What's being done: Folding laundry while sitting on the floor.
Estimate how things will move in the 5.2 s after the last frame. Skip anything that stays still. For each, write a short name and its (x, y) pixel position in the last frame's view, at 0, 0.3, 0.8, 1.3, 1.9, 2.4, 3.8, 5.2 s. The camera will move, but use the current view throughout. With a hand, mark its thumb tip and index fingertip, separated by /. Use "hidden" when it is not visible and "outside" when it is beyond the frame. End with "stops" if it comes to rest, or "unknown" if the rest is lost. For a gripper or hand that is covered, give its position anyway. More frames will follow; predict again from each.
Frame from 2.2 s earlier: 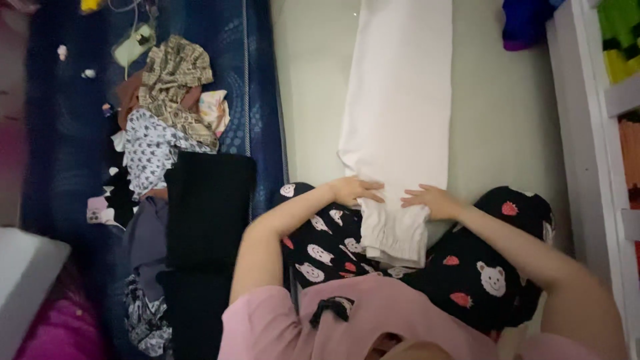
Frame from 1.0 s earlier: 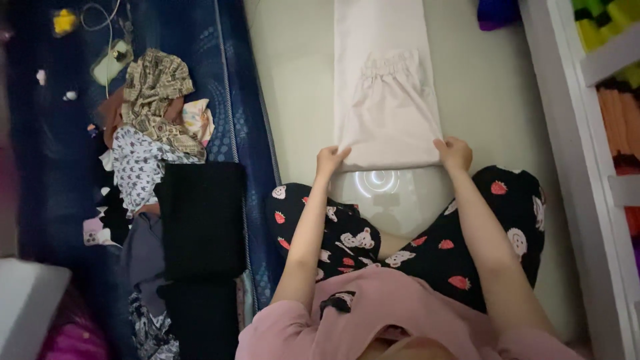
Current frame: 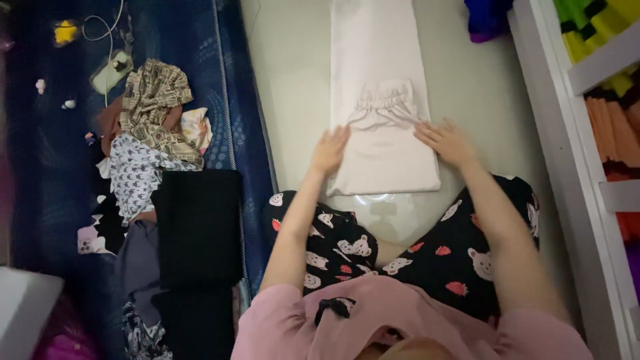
white trousers: (381, 108) (384, 105) (389, 128) (385, 140) (389, 155) (389, 152) (385, 122) (389, 124)
left hand: (340, 150)/(348, 128) (338, 154)/(362, 147) (339, 164)/(348, 148) (344, 138)/(342, 137) (348, 163)/(341, 158) (354, 126)/(354, 130) (332, 115)/(322, 113) (336, 122)/(340, 119)
right hand: (430, 145)/(414, 131) (435, 144)/(413, 137) (453, 136)/(450, 132) (425, 122)/(432, 118) (434, 143)/(441, 138) (416, 121)/(418, 125) (432, 109)/(441, 105) (434, 99)/(438, 99)

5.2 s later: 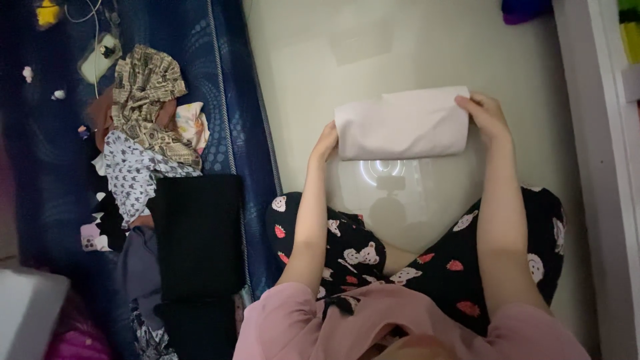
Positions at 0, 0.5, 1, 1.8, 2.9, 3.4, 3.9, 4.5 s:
white trousers: (402, 124) (404, 123) (400, 123) (398, 130) (396, 135) (398, 140) stops
left hand: (346, 120)/(349, 115) (351, 121)/(354, 121) (369, 126)/(352, 100) (374, 119)/(363, 96) (382, 142)/(377, 134) (385, 145)/(379, 146) (365, 130)/(361, 138) (408, 138)/(411, 112)
right hand: (452, 101)/(456, 100) (461, 93)/(463, 87) (415, 109)/(427, 85) (424, 116)/(435, 101) (412, 139)/(416, 132) (416, 136)/(425, 134) (433, 135)/(431, 143) (397, 136)/(403, 114)

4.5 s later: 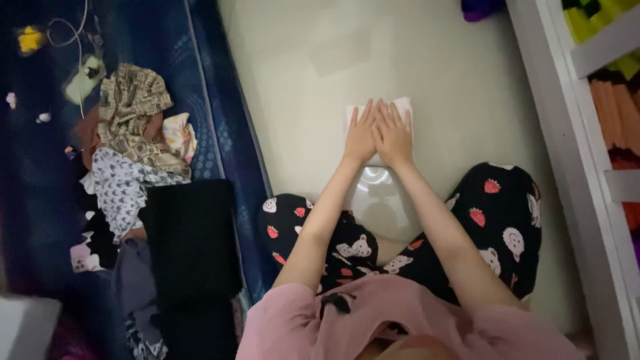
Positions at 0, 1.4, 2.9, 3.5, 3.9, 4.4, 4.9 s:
white trousers: (379, 131) (380, 133) (378, 145) (373, 145) (286, 145) (181, 164) (179, 146)
left hand: (383, 130)/(385, 105) (350, 102)/(350, 102) (372, 134)/(365, 118) (351, 132)/(336, 143) (265, 144)/(262, 144) (161, 178)/(157, 177) (190, 161)/(160, 177)
right hand: (373, 128)/(376, 106) (407, 115)/(413, 116) (379, 125)/(377, 113) (379, 127)/(402, 129) (291, 122)/(301, 117) (171, 132)/(178, 120) (179, 123)/(189, 114)

